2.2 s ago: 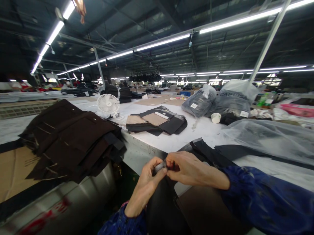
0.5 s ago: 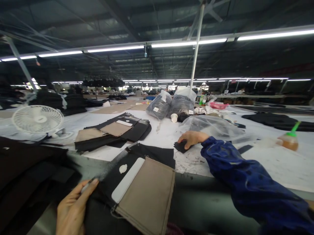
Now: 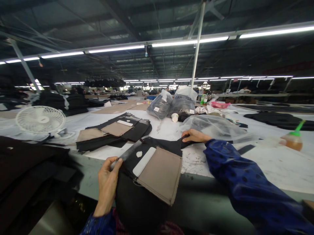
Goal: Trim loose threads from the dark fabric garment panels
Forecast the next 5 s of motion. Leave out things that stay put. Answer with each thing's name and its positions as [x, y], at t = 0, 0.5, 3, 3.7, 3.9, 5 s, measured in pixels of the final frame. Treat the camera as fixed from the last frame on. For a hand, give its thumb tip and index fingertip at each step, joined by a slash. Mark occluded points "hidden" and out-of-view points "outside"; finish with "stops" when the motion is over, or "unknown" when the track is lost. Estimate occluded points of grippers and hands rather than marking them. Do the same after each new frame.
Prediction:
dark garment panel with tan pocket: [150, 171] [150, 172] [139, 191] [143, 190] [143, 190] [151, 178]
dark fabric strip: [188, 142] [184, 132] [143, 190] [147, 188] [149, 187] [154, 204]
left hand: [123, 159]/[119, 161] [120, 168]/[120, 174] [109, 174]/[116, 183] [113, 177]/[117, 177] [111, 175]/[116, 177] [127, 156]/[128, 156]
right hand: [183, 141]/[183, 141] [179, 127]/[181, 130] [120, 181]/[117, 181] [124, 178]/[120, 178] [125, 177]/[121, 178] [166, 143]/[163, 143]

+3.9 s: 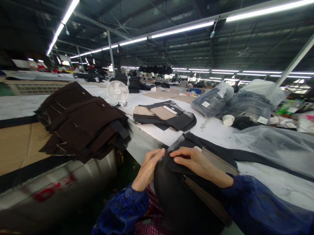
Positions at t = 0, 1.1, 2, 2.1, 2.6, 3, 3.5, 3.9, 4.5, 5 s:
dark garment panel with tan pocket: [190, 180] [192, 172] [203, 179] [202, 178] [199, 181] [193, 185] stops
dark fabric strip: [197, 181] [191, 196] hidden hidden hidden hidden hidden hidden hidden hidden
dark fabric strip: hidden [243, 158] [248, 144] [248, 145] [259, 137] [221, 181] [220, 184] [219, 187] [220, 189] [220, 190]
left hand: [163, 150]/[164, 153] [175, 140]/[173, 140] [187, 146]/[183, 151] [186, 146]/[183, 152] [182, 146]/[179, 153] [182, 146]/[179, 158] [179, 144]/[176, 157] [180, 144]/[176, 158] [183, 155]/[189, 155] [185, 155]/[189, 155]
right hand: [174, 159]/[169, 157] [221, 146]/[214, 144] [241, 136]/[240, 140] [240, 136]/[240, 142] [248, 123]/[241, 120] [190, 153]/[186, 153] [190, 158]/[182, 156] stops

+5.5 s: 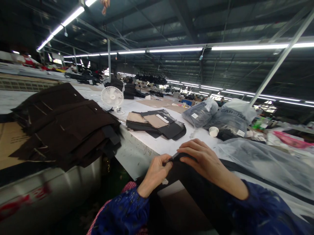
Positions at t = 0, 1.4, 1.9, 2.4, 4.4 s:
dark garment panel with tan pocket: [182, 195] [197, 166] [171, 144] [173, 144] [170, 145]
dark fabric strip: hidden [207, 172] [156, 141] [164, 140] [163, 140]
dark fabric strip: [202, 193] [222, 148] [191, 160] [192, 175] [187, 154]
left hand: [172, 164]/[173, 167] [182, 138]/[176, 144] [159, 142]/[165, 148] [166, 157]/[166, 160] [180, 158]/[184, 157]

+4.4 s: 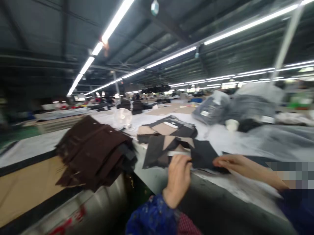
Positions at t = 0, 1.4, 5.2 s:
dark garment panel with tan pocket: [178, 151] [174, 152] [152, 139]
left hand: [190, 163]/[193, 161] [215, 169]/[215, 172] unknown
right hand: [205, 155]/[199, 157] [227, 173]/[226, 175] unknown

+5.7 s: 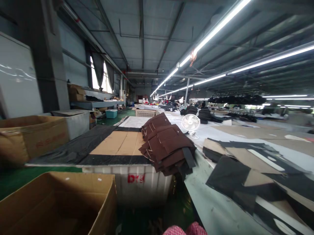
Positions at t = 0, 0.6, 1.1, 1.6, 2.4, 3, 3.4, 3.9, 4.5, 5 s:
dark garment panel with tan pocket: [267, 196] [274, 210] [274, 205] [269, 205] [268, 204] [267, 202] [268, 201] [270, 204] [273, 202] outside
dark fabric strip: [248, 197] [261, 196] [264, 193] [267, 193] [271, 194] [269, 193] [271, 193] [273, 193] [272, 191] outside

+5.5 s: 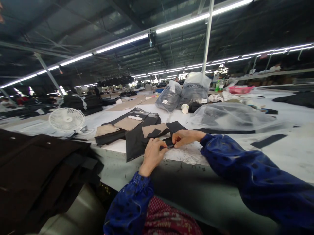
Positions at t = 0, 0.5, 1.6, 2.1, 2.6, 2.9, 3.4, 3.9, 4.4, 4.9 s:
left hand: [166, 147]/[167, 147] [164, 147]/[164, 150] [156, 151]/[155, 153] [154, 150]/[155, 152] [153, 151]/[154, 153] [152, 151]/[154, 153] [162, 148]/[164, 151] [158, 148]/[162, 145] [160, 149]/[159, 152] [158, 149]/[159, 151]
right hand: [175, 148]/[175, 145] [173, 147]/[175, 145] [168, 149]/[166, 148] [161, 150]/[166, 148] [159, 150]/[165, 147] [156, 149]/[162, 145] [169, 131]/[171, 132] [168, 150]/[167, 150] [167, 150]/[168, 148] [163, 150]/[168, 147]

